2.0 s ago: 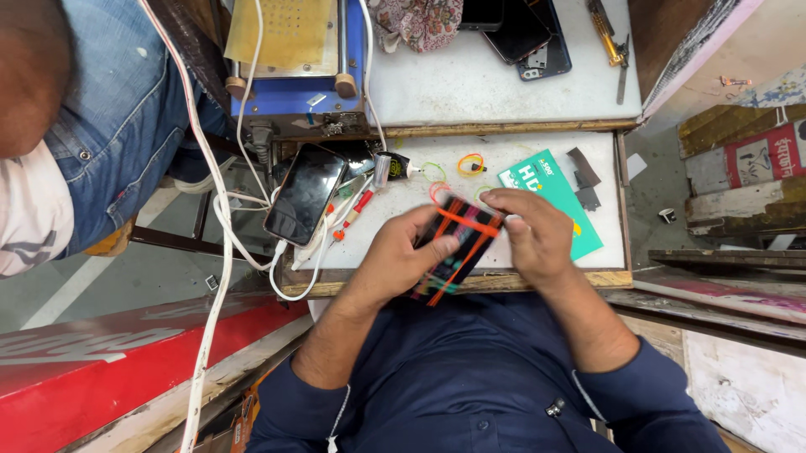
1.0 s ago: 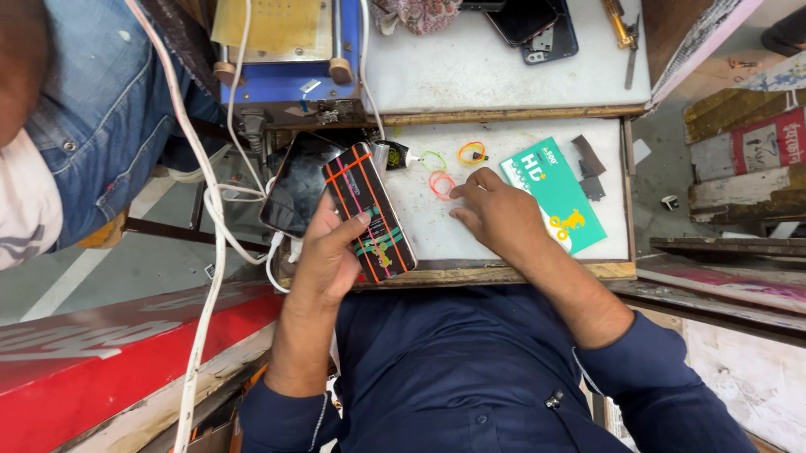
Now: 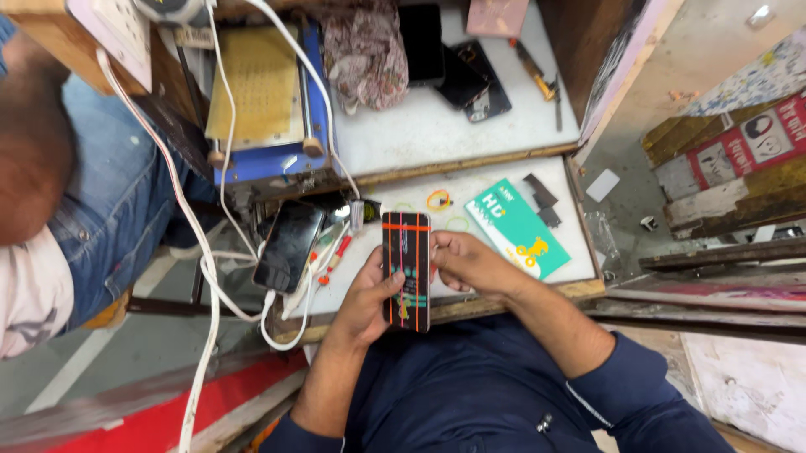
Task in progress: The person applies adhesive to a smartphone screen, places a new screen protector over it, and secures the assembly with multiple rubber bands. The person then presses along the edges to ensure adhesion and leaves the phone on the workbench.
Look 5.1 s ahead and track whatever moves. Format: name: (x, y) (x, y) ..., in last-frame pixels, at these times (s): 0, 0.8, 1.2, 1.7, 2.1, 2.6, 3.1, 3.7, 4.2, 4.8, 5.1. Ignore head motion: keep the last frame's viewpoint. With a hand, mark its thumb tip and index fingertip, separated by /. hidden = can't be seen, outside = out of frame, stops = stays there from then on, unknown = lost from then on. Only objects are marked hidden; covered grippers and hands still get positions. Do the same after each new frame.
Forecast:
black smartphone wrapped in rubber bands: (405, 271) (393, 284) (443, 315) (430, 267) (421, 255) (437, 255) (437, 254) (419, 254) (422, 259) (424, 265) (351, 262)
red-orange rubber band: (435, 258) (433, 275) (436, 266) (460, 265) (424, 254) (451, 254) (440, 244) (417, 241) (419, 247) (426, 258) hidden
left hand: (403, 275)/(406, 243) (384, 291)/(396, 244) (428, 326)/(437, 297) (419, 280)/(417, 262) (415, 266)/(410, 245) (421, 272)/(432, 253) (431, 273)/(433, 249) (419, 261)/(414, 241) (423, 266)/(414, 231) (417, 277)/(391, 243) (361, 261)/(323, 235)
right hand: (429, 254)/(423, 259) (478, 252)/(477, 267) (505, 283)/(498, 275) (550, 208)/(495, 204) (462, 294)/(461, 284) (520, 208)/(457, 227) (445, 247)/(459, 245) (459, 244)/(455, 237) (457, 244)/(460, 241) (450, 250)/(446, 229) (465, 228)/(466, 218)

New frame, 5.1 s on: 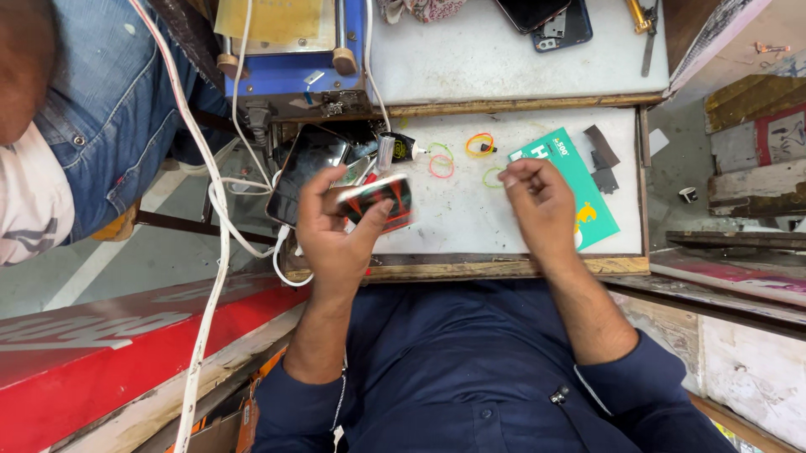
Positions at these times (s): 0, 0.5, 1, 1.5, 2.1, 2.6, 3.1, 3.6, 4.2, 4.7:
black smartphone wrapped in rubber bands: (375, 205) (390, 193) (389, 193) (382, 192) (434, 240) (441, 279) (429, 206) (408, 207) (441, 196) (459, 229)
red-orange rubber band: hidden hidden hidden hidden (431, 262) (420, 300) (416, 266) (411, 231) (436, 244) (455, 255)
orange rubber band: (480, 145) (478, 147) (476, 148) (477, 164) (466, 207) (490, 219) (505, 208) (475, 197) (472, 184) (464, 187)
left hand: (386, 205)/(347, 172) (394, 203)/(381, 186) (394, 201)/(385, 185) (389, 199)/(377, 182) (430, 223)/(438, 196) (443, 282)/(468, 243) (429, 217)/(425, 195) (415, 201)/(411, 170) (448, 206)/(447, 181) (456, 213)/(462, 190)
right hand: (505, 181)/(507, 169) (462, 168)/(461, 157) (489, 151)/(490, 148) (500, 167)/(503, 151) (456, 213)/(453, 216) (529, 196)/(514, 208) (639, 142)/(585, 133) (586, 171)/(567, 198) (487, 211)/(490, 199) (501, 184)/(497, 163)

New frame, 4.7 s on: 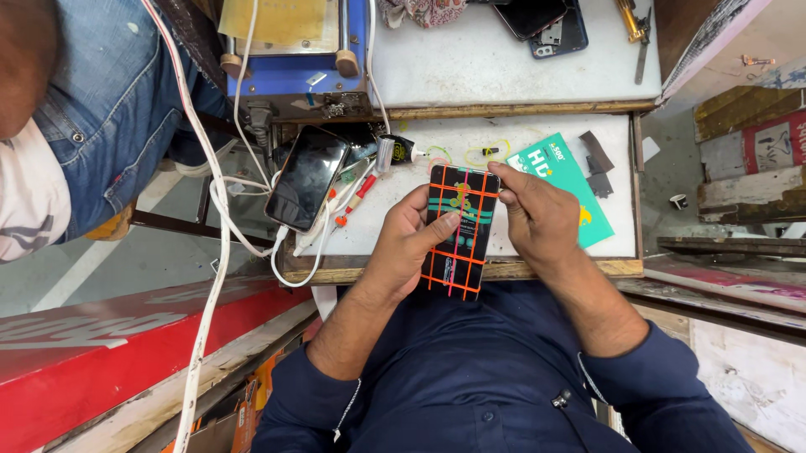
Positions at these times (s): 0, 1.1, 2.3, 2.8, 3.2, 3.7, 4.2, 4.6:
black smartphone wrapped in rubber bands: (458, 232) (442, 225) (379, 204) (400, 215) (431, 245) (398, 216) (442, 214) (415, 202)
red-orange rubber band: (455, 257) hidden (384, 226) (405, 238) (424, 272) (398, 242) (408, 233) (417, 225)
orange rubber band: (463, 190) (470, 209) (376, 167) (393, 170) (442, 211) (405, 177) (412, 172) (418, 168)
pink rubber band: (439, 168) (439, 168) (437, 169) (436, 222) (449, 218) (465, 213) (466, 204) (466, 197)
left hand: (456, 215)/(462, 192) (430, 239)/(429, 219) (382, 214)/(379, 193) (398, 222)/(403, 194) (425, 250)/(441, 220) (396, 225)/(403, 201) (431, 229)/(438, 210) (417, 215)/(414, 194)
right hand: (500, 187)/(496, 166) (519, 144)/(516, 161) (445, 183)/(448, 176) (447, 215)/(443, 219) (464, 231)/(457, 229) (542, 231)/(533, 234) (488, 281)/(464, 229) (606, 160)/(565, 174)

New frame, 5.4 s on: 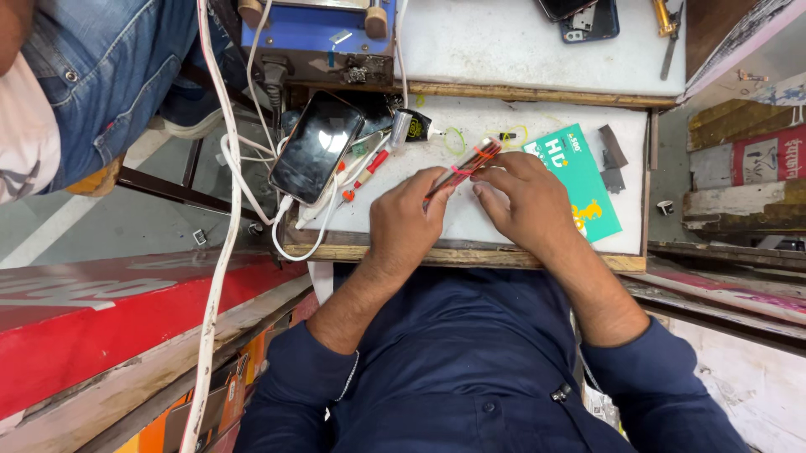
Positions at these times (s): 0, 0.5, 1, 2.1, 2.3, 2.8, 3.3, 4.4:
black smartphone wrapped in rubber bands: (456, 174) (462, 182) (422, 183) (453, 193) (455, 192) (446, 200) (450, 207) (454, 188)
red-orange rubber band: hidden hidden (418, 211) hidden hidden (434, 227) (439, 235) hidden
orange rubber band: (480, 155) (488, 165) (433, 138) hidden hidden (468, 161) (469, 164) hidden
pink rubber band: (461, 174) (467, 179) (426, 165) hidden hidden (456, 185) (458, 189) hidden
left hand: (451, 189)/(445, 172) (455, 199)/(449, 180) (410, 180)/(397, 141) (446, 198)/(457, 162) (448, 199)/(454, 167) (433, 196)/(426, 168) (435, 200)/(423, 177) (448, 196)/(450, 175)
right hand: (481, 192)/(481, 176) (513, 175)/(522, 151) (478, 173)/(484, 120) (466, 190)/(468, 168) (472, 188)/(468, 162) (484, 202)/(499, 149) (490, 201)/(503, 153) (467, 191)/(472, 155)

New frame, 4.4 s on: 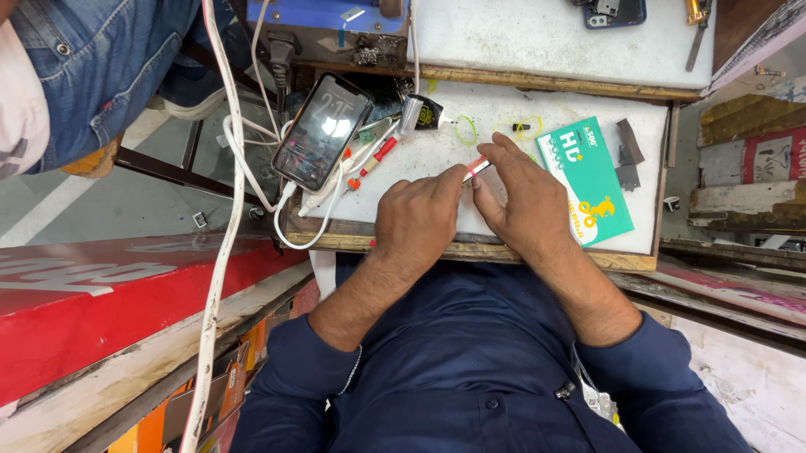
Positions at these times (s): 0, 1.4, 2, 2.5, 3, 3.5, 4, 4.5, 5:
black smartphone wrapped in rubber bands: (463, 179) (454, 221) (443, 182) (455, 194) (467, 206) (459, 201) (441, 206) (389, 183) (419, 194)
red-orange rubber band: hidden (436, 216) (443, 167) (455, 179) (467, 186) (462, 178) (446, 184) (385, 161) (421, 177)
orange rubber band: hidden (500, 228) (449, 236) (458, 250) (468, 261) (450, 254) (433, 259) (398, 234) (416, 247)
pink rubber band: hidden (480, 223) (448, 216) (457, 230) (469, 239) (453, 237) (437, 239) (395, 214) (419, 233)
green rubber band: hidden hidden hidden (522, 162) (522, 162) (522, 162) (522, 162) (522, 162) (488, 187)
left hand: (458, 187)/(460, 165) (423, 219)/(415, 190) (442, 169)/(417, 125) (460, 187)/(439, 137) (435, 188)/(443, 170) (433, 181)/(426, 148) (441, 206)/(448, 184) (396, 201)/(381, 159) (422, 215)/(420, 182)
right hand: (477, 182)/(484, 145) (524, 179)/(506, 210) (479, 178)/(478, 138) (498, 172)/(493, 145) (490, 186)/(486, 133) (485, 186)/(494, 130) (474, 188)/(485, 141) (539, 164)/(543, 155) (495, 188)/(491, 191)

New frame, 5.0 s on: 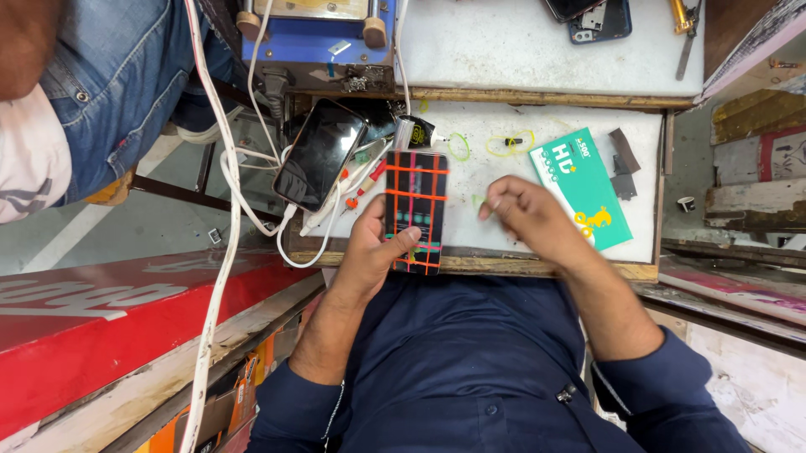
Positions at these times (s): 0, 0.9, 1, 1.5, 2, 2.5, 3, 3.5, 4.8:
black smartphone wrapped in rubber bands: (414, 211) (433, 196) (401, 187) (463, 211) (478, 213) (475, 194) (461, 192) (460, 189) (474, 185)
red-orange rubber band: (416, 195) (436, 183) (401, 175) hidden hidden hidden (465, 170) (464, 165) (475, 163)
orange rubber band: (413, 263) (421, 258) (406, 245) hidden hidden hidden (449, 251) (453, 249) (468, 245)
pink rubber band: (416, 249) (425, 242) (405, 230) hidden hidden hidden (454, 232) (456, 227) (470, 223)
green rubber band: (481, 203) (440, 218) (466, 211) (512, 237) (441, 215) (467, 212) (461, 188) (465, 193) (472, 194)
left hand: (417, 232)/(415, 199) (427, 220)/(429, 200) (402, 210)/(404, 184) (453, 224)/(453, 211) (453, 223)/(452, 209) (465, 221)/(463, 201) (456, 202)/(442, 167) (438, 184)/(427, 177) (418, 203)/(436, 196)
right hand: (490, 202)/(487, 205) (521, 255)/(519, 253) (554, 208)/(542, 225) (505, 264)/(475, 214) (631, 179)/(558, 170) (473, 257)/(478, 236) (504, 198)/(507, 185) (497, 206)/(498, 197) (511, 203)/(510, 196)

